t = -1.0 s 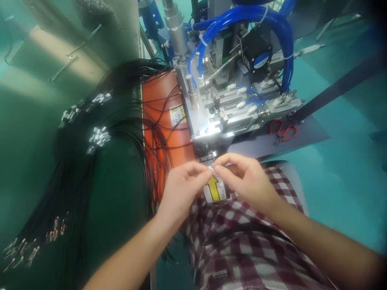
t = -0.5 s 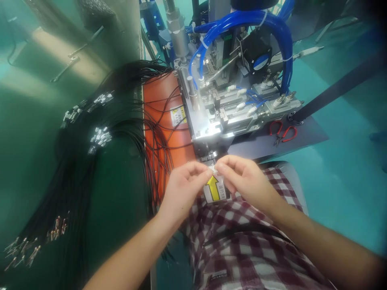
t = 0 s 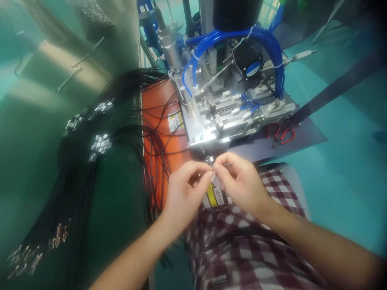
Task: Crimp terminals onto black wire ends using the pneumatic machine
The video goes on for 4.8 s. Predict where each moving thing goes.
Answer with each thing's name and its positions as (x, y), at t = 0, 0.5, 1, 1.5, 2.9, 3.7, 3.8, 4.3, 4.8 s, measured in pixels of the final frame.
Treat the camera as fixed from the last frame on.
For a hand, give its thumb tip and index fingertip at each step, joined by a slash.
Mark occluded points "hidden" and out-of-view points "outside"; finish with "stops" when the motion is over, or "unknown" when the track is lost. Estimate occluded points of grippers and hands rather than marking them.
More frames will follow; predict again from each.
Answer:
black wire with metal connector: (212, 172) (209, 163) (206, 166) (206, 168) (206, 166) stops
left hand: (213, 173)/(214, 175) (209, 162)/(206, 168) (206, 162)/(204, 170) (206, 164)/(203, 171) (206, 165)/(204, 173) (206, 163)/(205, 171) (206, 163)/(204, 171) (209, 165)/(206, 173) (211, 165)/(208, 173)
right hand: (216, 166)/(217, 174) (212, 163)/(213, 168) (209, 167)/(211, 172) (208, 165)/(211, 170) (209, 160)/(211, 168) (209, 165)/(212, 172) (210, 165)/(211, 172) (211, 165)/(212, 171) (213, 162)/(214, 170)

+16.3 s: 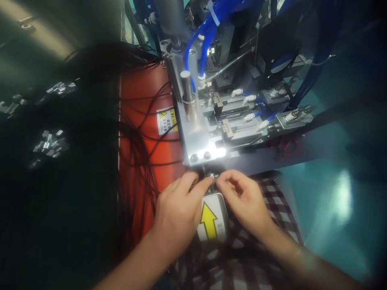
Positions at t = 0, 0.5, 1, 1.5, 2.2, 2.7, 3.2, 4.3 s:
left hand: (199, 189)/(210, 179) (199, 188)/(210, 180) (195, 188)/(209, 179) (196, 189)/(209, 179) (198, 189)/(208, 180) (192, 187)/(205, 182) (188, 185)/(200, 181) (186, 188)/(202, 182)
right hand: (218, 182)/(219, 189) (220, 177)/(221, 185) (219, 170)/(216, 176) (218, 174)/(217, 180) (218, 171)/(221, 184) (219, 174)/(220, 183) (220, 170)/(220, 184) (219, 172)/(219, 180)

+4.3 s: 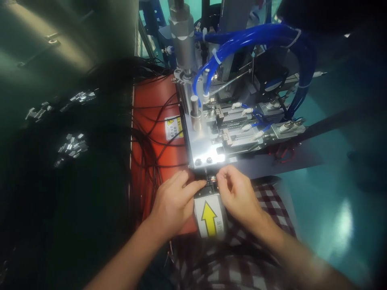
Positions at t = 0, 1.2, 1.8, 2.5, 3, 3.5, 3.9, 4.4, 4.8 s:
black wire with metal connector: (210, 180) (206, 180) (197, 183) (195, 186) (194, 186) stops
left hand: (190, 187)/(204, 183) (189, 186)/(197, 187) (167, 190)/(176, 187) (162, 207)/(177, 187) (168, 204)/(178, 188) stops
right hand: (219, 175)/(219, 182) (216, 175)/(220, 185) (218, 176)/(221, 184) (218, 177)/(221, 184) (215, 180)/(219, 184) (216, 178)/(220, 185) (218, 175)/(221, 185) (223, 192)/(213, 184) (222, 191)/(213, 184)

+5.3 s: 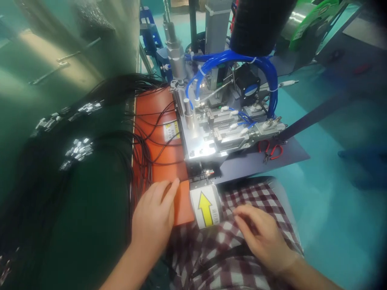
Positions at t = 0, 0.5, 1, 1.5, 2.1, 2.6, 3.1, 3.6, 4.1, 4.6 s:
black wire with metal connector: (190, 179) (190, 178) (190, 180) (180, 162) (175, 166) (174, 168) stops
black wire with stripped end: hidden hidden hidden (153, 242) (153, 242) (149, 228) (149, 227) (147, 241) (150, 244) (150, 239)
left hand: (167, 196)/(176, 182) (166, 196)/(176, 182) (165, 197)/(176, 182) (161, 178)/(173, 162) (150, 173)/(171, 154) (149, 172)/(173, 155) (148, 171)/(171, 160) (138, 191)/(157, 184) (143, 188)/(156, 182) (134, 152)/(129, 142)
right hand: (239, 216)/(234, 214) (237, 221)/(229, 222) (241, 234)/(235, 238) (239, 248)/(232, 251) (191, 275)/(180, 281) (181, 231)/(169, 233) (165, 222)/(167, 225) (169, 216)/(161, 216) (163, 209)/(144, 206) (166, 228)/(142, 239)

